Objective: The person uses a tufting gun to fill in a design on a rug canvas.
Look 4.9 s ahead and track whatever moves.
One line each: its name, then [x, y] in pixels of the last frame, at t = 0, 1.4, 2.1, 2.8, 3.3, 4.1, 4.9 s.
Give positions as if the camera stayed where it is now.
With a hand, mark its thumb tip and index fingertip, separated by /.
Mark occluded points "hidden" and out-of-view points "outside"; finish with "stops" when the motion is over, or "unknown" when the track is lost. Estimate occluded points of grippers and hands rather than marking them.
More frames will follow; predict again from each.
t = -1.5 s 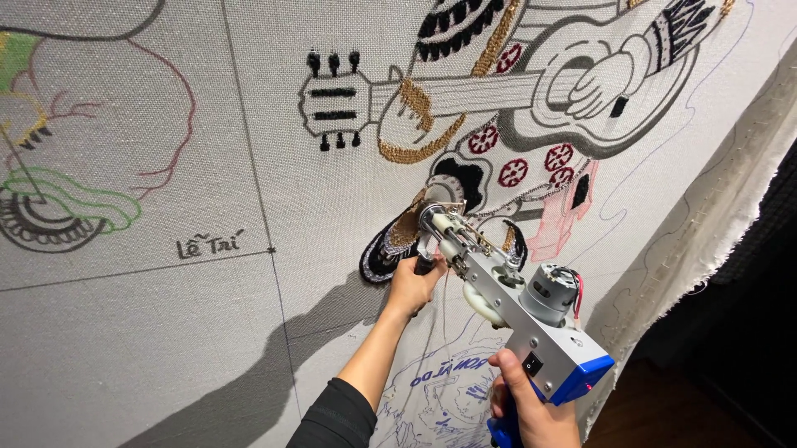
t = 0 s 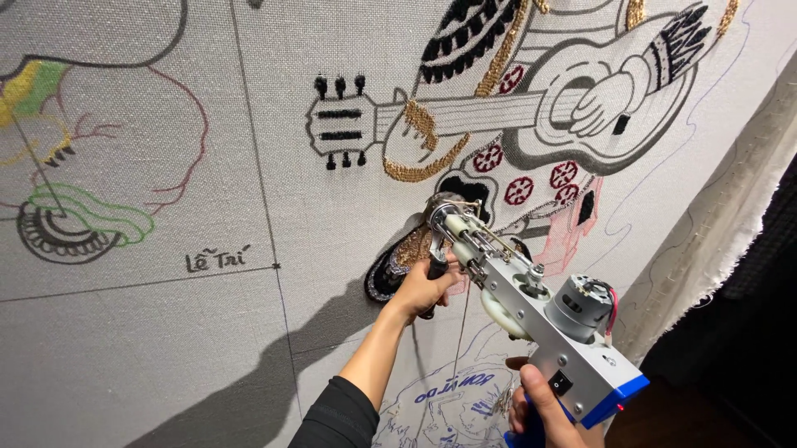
silver and blue tufting gun: [543, 326] [629, 384] [607, 371] [598, 362] [595, 365] [599, 366] [600, 369]
left hand: [458, 272]/[455, 273] [514, 304]/[513, 303] [453, 261]/[445, 256] [440, 267]/[433, 267] [439, 253]/[433, 254] [443, 263]/[434, 262] [451, 212]/[446, 209]
right hand: [522, 368]/[520, 366] [629, 434]/[588, 400] [618, 430]/[583, 401] [609, 421]/[577, 399] [608, 422]/[578, 403] [610, 428]/[582, 406] [613, 428]/[583, 408]

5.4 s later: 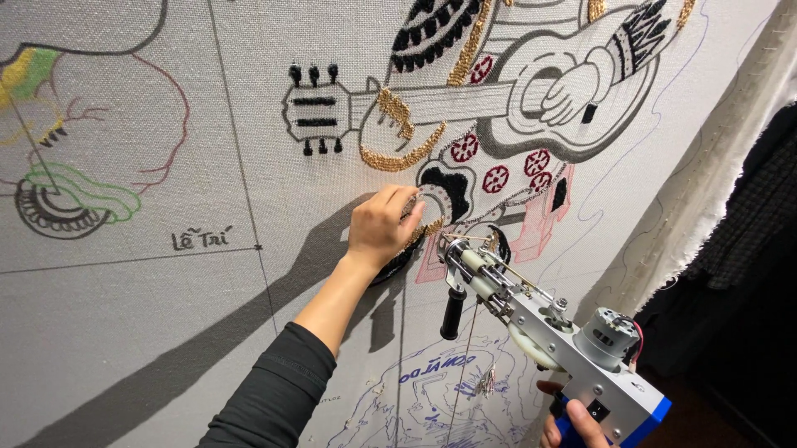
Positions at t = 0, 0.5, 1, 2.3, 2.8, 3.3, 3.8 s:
left hand: [421, 203]/[414, 192] [403, 199]/[406, 198] [412, 202]/[415, 191] [410, 214]/[412, 211] [425, 218]/[422, 204] [411, 214]/[417, 209] [421, 203]/[416, 196]
right hand: [572, 399]/[548, 384] [573, 408]/[552, 393] [578, 407]/[551, 390] [578, 391]/[539, 378] [583, 389]/[543, 378] [585, 392]/[545, 378] [587, 385]/[546, 374]

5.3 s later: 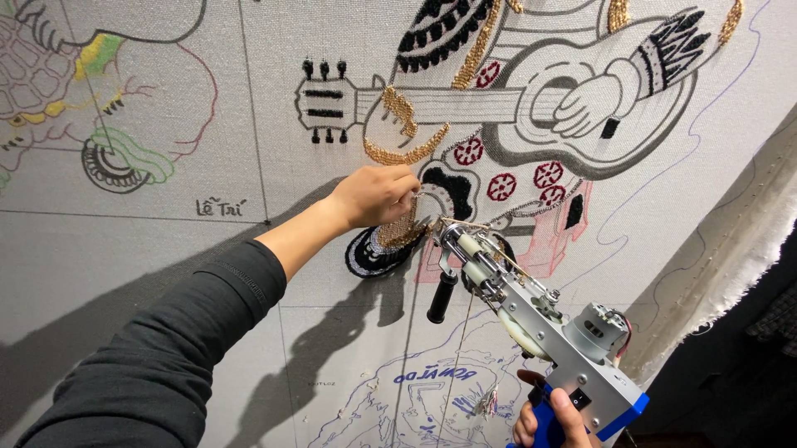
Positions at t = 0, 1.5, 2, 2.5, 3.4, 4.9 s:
silver and blue tufting gun: [552, 337] [561, 338] [564, 336] [561, 332] [562, 323] [569, 324]
left hand: [410, 196]/[409, 192] [430, 194]/[422, 194] [427, 185]/[419, 182] [427, 190]/[423, 190] [428, 191]/[422, 188] [432, 195]/[424, 185]
right hand: [557, 388]/[523, 377] [571, 391]/[532, 379] [571, 386]/[532, 374] [569, 382]/[531, 370] [568, 374]/[529, 363] [573, 373]/[534, 363]

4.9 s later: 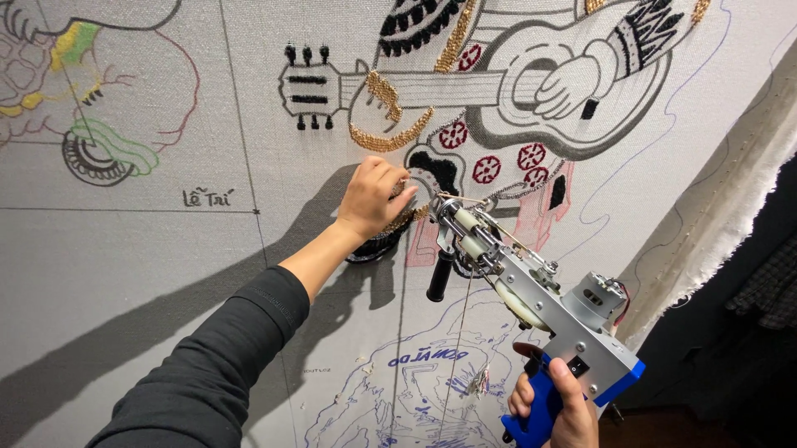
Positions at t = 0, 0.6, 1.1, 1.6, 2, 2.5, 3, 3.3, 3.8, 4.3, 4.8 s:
silver and blue tufting gun: [552, 311] [549, 309] [542, 310] [542, 307] [526, 312] [513, 306] [508, 301] [502, 296] [468, 286] [464, 284] [462, 281]
left hand: [413, 188]/[404, 178] [404, 176]/[400, 173] [405, 184]/[396, 170] [404, 179]/[390, 169] [416, 251]/[411, 244] [439, 278]/[438, 276] [438, 275]/[437, 275] [437, 273]/[435, 274] [420, 260]/[419, 261] [414, 253]/[415, 256] [410, 248]/[412, 251]
right hand: [556, 359]/[519, 350] [556, 357]/[518, 349] [549, 359]/[512, 351] [548, 356]/[512, 348] [534, 359]/[502, 351] [508, 343]/[490, 342] [503, 336]/[484, 337] [493, 330]/[490, 320] [443, 316]/[448, 317] [431, 315]/[437, 320] [426, 318]/[431, 318]

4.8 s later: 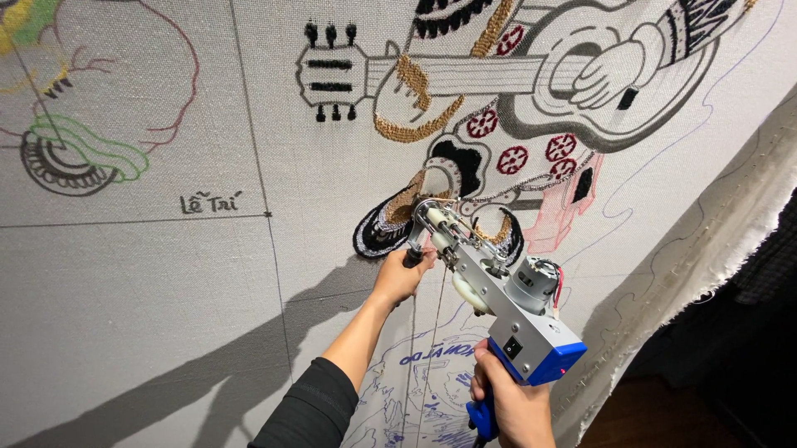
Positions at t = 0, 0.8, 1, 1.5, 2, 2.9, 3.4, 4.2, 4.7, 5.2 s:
silver and blue tufting gun: [504, 299] [512, 293] [515, 292] [519, 287] [523, 287] [570, 304] [628, 328] [575, 321] [563, 314] [512, 307]
left hand: [435, 256]/[435, 258] [440, 245]/[433, 258] [441, 241]/[437, 252] [443, 236]/[440, 250] [447, 234]/[444, 242] [477, 262]/[472, 258] [507, 278]/[506, 277] [485, 298]/[484, 293] [481, 291]/[481, 288] [459, 267]/[457, 269]
right hand: [477, 350]/[481, 348] [483, 342]/[489, 341] [486, 343]/[488, 339] [488, 338]/[494, 337] [492, 335]/[499, 330] [552, 373]/[546, 352] [608, 396]/[588, 366] [569, 392]/[553, 367] [556, 382]/[543, 357] [509, 369]/[515, 341]

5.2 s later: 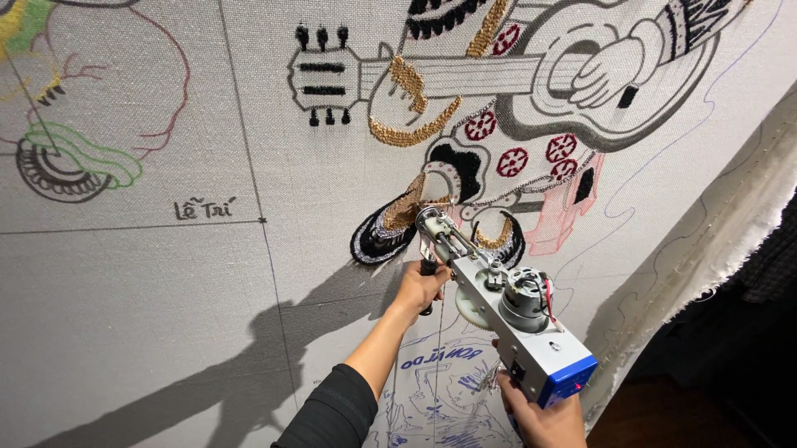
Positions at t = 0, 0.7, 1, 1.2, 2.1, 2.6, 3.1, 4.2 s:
silver and blue tufting gun: [507, 314] [507, 303] [510, 304] [515, 301] [528, 290] [562, 304] [619, 347] [352, 337]
left hand: [453, 272]/[452, 274] [451, 253]/[441, 261] [443, 252]/[434, 255] [446, 250]/[437, 254] [457, 233]/[449, 244] [469, 253]/[463, 243] [510, 301]/[515, 299] [299, 368]/[303, 388]
right hand: [501, 380]/[509, 350] [491, 357]/[494, 342] [490, 355]/[496, 338] [493, 358]/[496, 345] [504, 350]/[502, 340] [537, 371]/[535, 342] unknown

